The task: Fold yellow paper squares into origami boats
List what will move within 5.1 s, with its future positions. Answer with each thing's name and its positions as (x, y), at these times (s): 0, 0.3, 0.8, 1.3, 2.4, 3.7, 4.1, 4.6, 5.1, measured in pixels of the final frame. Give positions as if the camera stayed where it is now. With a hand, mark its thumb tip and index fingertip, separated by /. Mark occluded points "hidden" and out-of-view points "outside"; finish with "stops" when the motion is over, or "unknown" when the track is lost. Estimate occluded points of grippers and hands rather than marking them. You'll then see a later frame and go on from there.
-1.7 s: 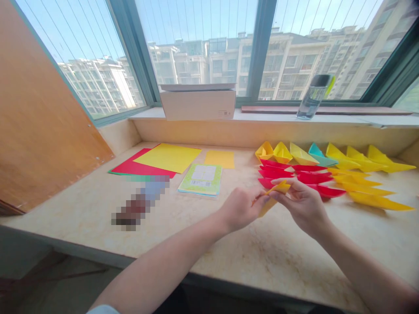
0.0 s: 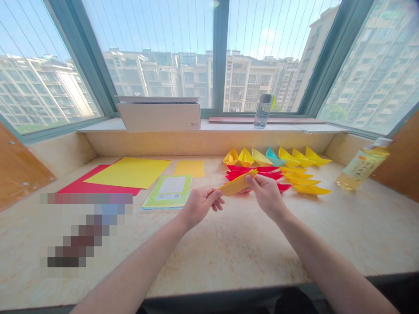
yellow origami boat: (237, 183) (237, 183) (225, 182) (222, 183) (227, 191) (228, 199) (229, 199) (237, 194) (239, 194)
left hand: (222, 191)/(223, 202) (221, 189)/(221, 201) (214, 180)/(215, 180) (211, 179)/(211, 178) (223, 192)/(220, 184) (224, 201)/(230, 192) (229, 207)/(236, 194) (230, 197)/(232, 186) (235, 205)/(235, 191)
right hand: (246, 176)/(240, 182) (245, 177)/(239, 181) (235, 188)/(231, 192) (235, 190)/(230, 177) (230, 196)/(226, 193) (232, 198)/(226, 192) (229, 202)/(233, 206) (232, 194)/(226, 193) (239, 190)/(231, 191)

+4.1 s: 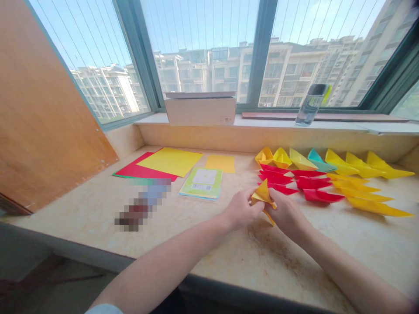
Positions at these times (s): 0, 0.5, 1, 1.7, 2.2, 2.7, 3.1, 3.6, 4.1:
yellow origami boat: (263, 197) (276, 194) (277, 194) (276, 211) (279, 214) (271, 190) (260, 191) (256, 186) (254, 195)
left hand: (264, 206)/(273, 193) (269, 195)/(270, 184) (275, 205)/(272, 190) (271, 197)/(268, 203) (269, 194)/(268, 201) (275, 203)/(269, 184) (272, 198)/(261, 178) (256, 188)/(245, 166) (254, 196)/(256, 199)
right hand: (263, 201)/(267, 205) (271, 193)/(262, 190) (280, 190)/(268, 190) (270, 204)/(263, 209) (273, 202)/(267, 207) (272, 192)/(266, 182) (263, 197)/(257, 183) (269, 191)/(265, 190) (263, 198)/(265, 203)

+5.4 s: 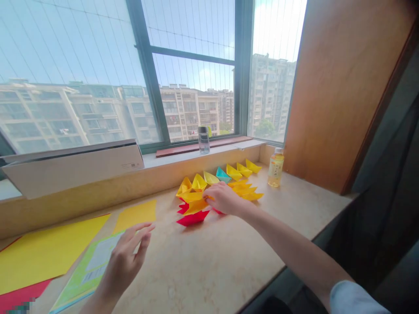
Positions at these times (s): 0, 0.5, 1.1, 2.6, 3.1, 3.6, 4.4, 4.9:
yellow origami boat: (194, 202) (258, 174) (257, 180) (260, 184) stops
plastic bottle of yellow tea: (276, 167) (276, 167) (276, 167) (296, 166) (294, 164) (272, 198) stops
left hand: (150, 237)/(155, 229) (151, 236)/(153, 235) (154, 235)/(154, 235) (156, 236)/(158, 237) (158, 237)/(161, 240) (158, 239)/(162, 245) (139, 257)/(135, 254) (135, 259)/(136, 257)
right hand: (209, 199)/(206, 201) (259, 174)/(259, 171) (259, 180)/(258, 177) (289, 172)/(297, 168) (285, 178)/(290, 172) (251, 201)/(248, 199) (151, 227)/(150, 224) (146, 225)/(150, 220)

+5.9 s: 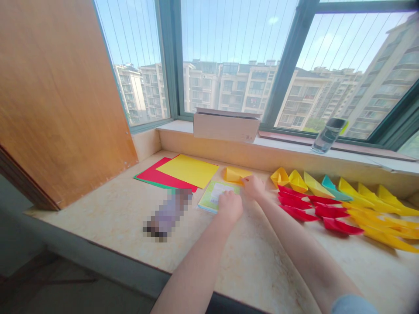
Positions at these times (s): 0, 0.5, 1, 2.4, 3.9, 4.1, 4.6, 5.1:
yellow paper square: (237, 175) (266, 190) (285, 207) (277, 205) (303, 222) (303, 223) (294, 217) (290, 212)
left hand: (242, 204)/(237, 202) (258, 187)/(251, 189) (279, 201)/(270, 207) (271, 207)/(275, 205) (287, 211)/(281, 219) (292, 219)/(284, 226) (284, 209)/(278, 213) (280, 204)/(274, 208)
right hand: (242, 178)/(244, 179) (286, 194)/(273, 194) (302, 203)/(292, 205) (287, 226)/(280, 202) (299, 209)/(291, 196) (296, 212)/(290, 198) (298, 209)/(288, 201) (295, 210)/(285, 200)

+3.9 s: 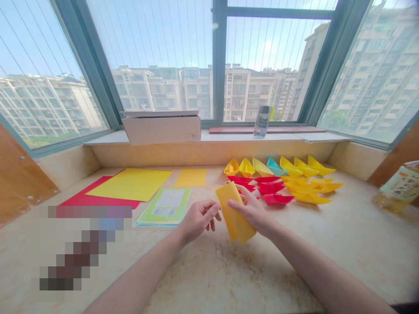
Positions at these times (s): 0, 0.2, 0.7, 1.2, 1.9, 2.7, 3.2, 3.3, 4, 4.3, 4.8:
yellow paper square: (236, 212) (235, 214) (228, 210) (225, 206) (224, 209) (223, 203) (226, 198) (226, 199) stops
left hand: (220, 206)/(221, 216) (225, 213)/(222, 222) (220, 204)/(217, 210) (216, 200)/(214, 206) (216, 199)/(214, 203) (213, 198)/(213, 202) (206, 195)/(205, 201) (207, 194)/(205, 201) (214, 199)/(211, 211) (214, 199)/(211, 213) (210, 196)/(204, 210)
right hand: (229, 201)/(229, 189) (227, 205)/(228, 191) (227, 201)/(225, 195) (227, 203)/(224, 195) (227, 201)/(223, 195) (232, 194)/(224, 192) (240, 189)/(231, 187) (237, 194)/(230, 190) stops

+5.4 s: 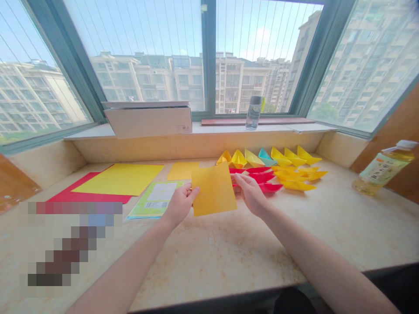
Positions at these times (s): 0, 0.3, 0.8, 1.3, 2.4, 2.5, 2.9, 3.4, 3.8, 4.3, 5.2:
yellow paper square: (213, 189) (215, 194) (213, 198) (213, 191) (212, 204) (213, 206) (214, 207) (215, 210) (214, 220) (214, 219) (217, 221)
left hand: (203, 187)/(204, 189) (206, 191)/(208, 189) (205, 190)/(208, 185) (199, 187)/(200, 190) (211, 195)/(214, 197) (213, 197)/(216, 198) (213, 198)/(218, 198) (214, 200)/(219, 199) (208, 193)/(208, 203) (208, 193)/(210, 202) (208, 194)/(212, 197)
right hand: (235, 174)/(224, 176) (228, 181)/(217, 179) (222, 194)/(215, 180) (232, 179)/(218, 180) (224, 187)/(223, 171) (224, 185)/(221, 175) (223, 187)/(223, 192) (223, 188)/(223, 191) (219, 195)/(219, 198) (220, 194)/(220, 198) (223, 189)/(220, 197)

